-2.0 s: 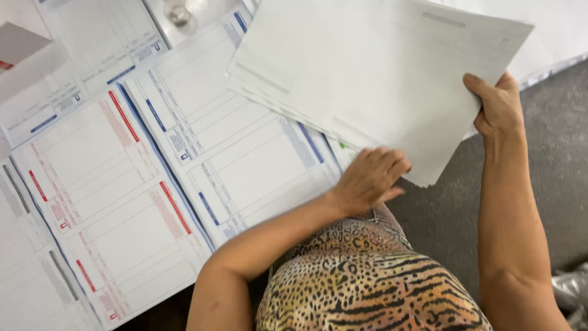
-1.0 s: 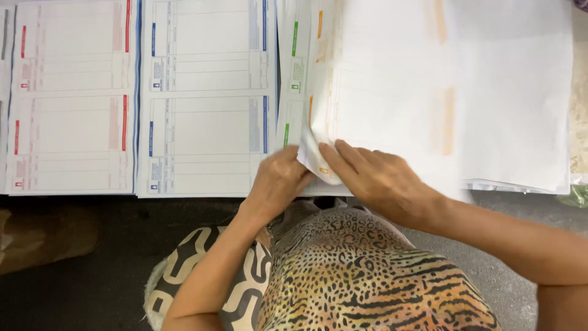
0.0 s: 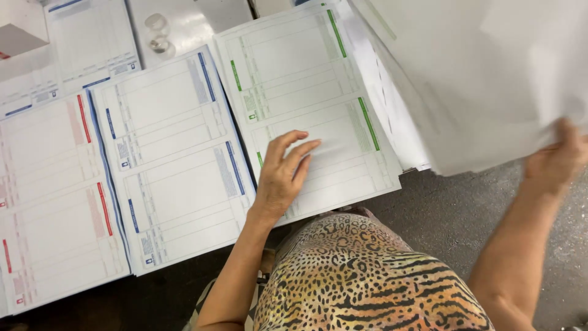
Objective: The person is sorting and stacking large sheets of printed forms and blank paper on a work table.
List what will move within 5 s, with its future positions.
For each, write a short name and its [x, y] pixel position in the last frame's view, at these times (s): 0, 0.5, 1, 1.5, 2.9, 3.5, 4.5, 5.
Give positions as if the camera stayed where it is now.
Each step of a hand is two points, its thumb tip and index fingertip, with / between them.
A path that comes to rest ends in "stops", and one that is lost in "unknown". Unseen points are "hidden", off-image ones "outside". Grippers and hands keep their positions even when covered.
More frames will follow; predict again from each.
bundle of collated printed forms: [482, 78] [455, 61] [457, 58] [450, 65] hidden hidden hidden hidden
stool with black and cream patterned cushion: [221, 308] [221, 308] [221, 308] [221, 308] [242, 309] [253, 318] outside outside
left hand: [312, 158]/[316, 144] [356, 177]/[362, 168] [360, 189]/[359, 168] [302, 180]/[299, 165] [207, 327]/outside outside unknown
right hand: [550, 123]/[567, 107] [507, 120]/[541, 114] [505, 134]/[497, 149] [374, 125]/[369, 117] [244, 289]/[219, 282] [233, 305]/[215, 317] [198, 308]/[194, 310] [108, 256]/[131, 244]

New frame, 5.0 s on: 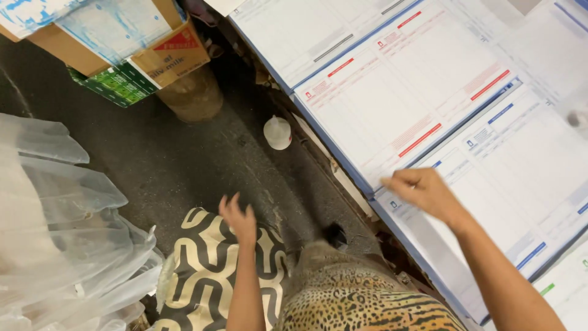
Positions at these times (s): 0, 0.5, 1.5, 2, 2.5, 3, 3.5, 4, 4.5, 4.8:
set of forms with orange-printed top sheet: hidden outside outside outside [401, 76] [552, 200] [548, 261] [523, 228] outside [559, 327]
set of forms with orange-printed top sheet: hidden hidden hidden outside outside [373, 87] [392, 87] [393, 84] [431, 134] [438, 150]
left hand: [249, 208]/[233, 196] [232, 125]/[232, 115] [225, 30]/[235, 8] [237, 36]/[245, 33] outside [342, 171]/[355, 164] [354, 161]/[350, 154] [363, 115]/[362, 100] [402, 221]/[432, 233] [384, 223]/[391, 222]
right hand: [382, 184]/[396, 200] [314, 58]/[322, 69] outside [303, 111]/[312, 99] [332, 132]/[338, 135] [521, 228]/[545, 210] [417, 292]/[427, 283] [474, 266]/[488, 265] outside outside

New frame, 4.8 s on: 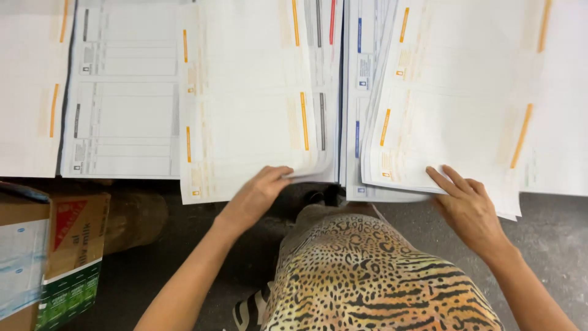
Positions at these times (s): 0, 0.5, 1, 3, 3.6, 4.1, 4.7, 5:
set of forms with orange-printed top sheet: [464, 97] [432, 92] outside [501, 77] [467, 58] [433, 39] [469, 66] [459, 54]
set of forms with orange-printed top sheet: [248, 97] [219, 93] [241, 97] [396, 65] hidden hidden hidden hidden
left hand: [284, 188]/[288, 180] [231, 149]/[218, 162] [295, 163]/[306, 150] [484, 153]/[480, 147] [493, 87]/[507, 53] [303, 50]/[294, 7] [319, 46]/[309, 26] [309, 31]/[296, 7]
right hand: [432, 206]/[435, 198] [462, 138]/[470, 118] [483, 148]/[500, 130] [511, 140]/[477, 124] unknown

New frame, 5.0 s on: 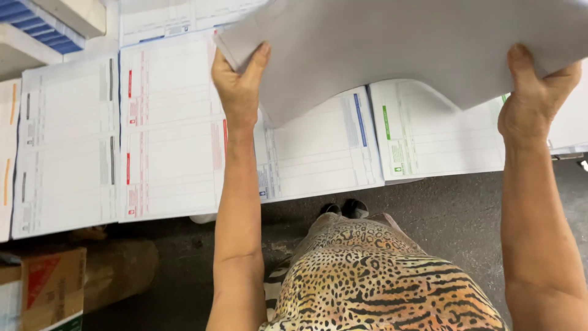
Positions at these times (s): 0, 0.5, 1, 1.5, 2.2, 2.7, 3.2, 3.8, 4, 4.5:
set of forms with orange-printed top sheet: [395, 51] [471, 53] [580, 60] [561, 59] [523, 75] [491, 71] outside outside outside [585, 106]
thick stack of face-down white sheets: [570, 129] [570, 129] [570, 129] [570, 129] [543, 76] [524, 71] outside outside outside outside
left hand: [266, 52]/[253, 34] [380, 217]/[376, 212] [392, 243]/[385, 242] [388, 251]/[384, 251] [378, 224]/[379, 216] [394, 215]/[395, 207] [544, 163]/[543, 160] [546, 26]/[566, 15] [467, 84]/[458, 57] outside
right hand: [513, 62]/[541, 38] [579, 39]/outside outside outside [548, 128]/outside [536, 98]/[543, 110] outside outside outside outside

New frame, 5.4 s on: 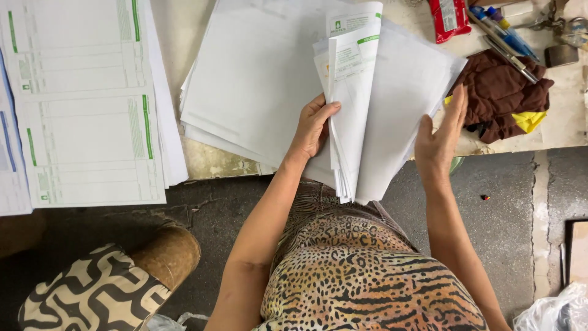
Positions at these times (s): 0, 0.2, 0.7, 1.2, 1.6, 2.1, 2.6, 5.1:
set of forms with orange-printed top sheet: [303, 87] [304, 91] [303, 99] [301, 102] [372, 112] [357, 47] [376, 43] [81, 110]
left hand: [337, 105]/[344, 98] [346, 110]/[353, 99] [343, 104]/[355, 105] [341, 112]/[348, 91] [268, 85]/[254, 62] [197, 70]/[171, 31] [243, 61]/[233, 41] [163, 106]/[147, 83]
right hand: [427, 117]/[459, 89] [359, 122]/[389, 85] [378, 118]/[380, 101] [377, 148]/[397, 118] [468, 126]/[470, 113] [542, 103]/[549, 87] [486, 88]/[495, 77] [494, 7]/[506, 1]

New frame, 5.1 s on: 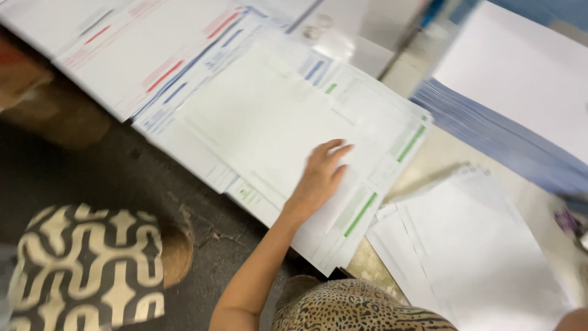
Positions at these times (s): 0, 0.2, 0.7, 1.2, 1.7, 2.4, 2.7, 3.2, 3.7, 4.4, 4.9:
thick stack of face-down white sheets: [469, 253] [484, 270] [478, 272] [459, 261] [488, 281] [550, 299] [540, 304] [543, 310] outside outside outside
left hand: [346, 173]/[350, 150] [424, 187]/[434, 172] [439, 193]/[424, 181] [420, 199]/[418, 180] [423, 204]/[429, 189] [423, 203]/[411, 202] [423, 200]/[406, 179] [422, 217]/[416, 201] [403, 210]/[394, 214] [409, 195]/[414, 181] [444, 207]/[452, 199]
right hand: [585, 281]/outside outside outside outside/[560, 325] outside [573, 328]/[565, 323] outside/[568, 324] outside/[577, 329] outside outside [580, 323]/outside

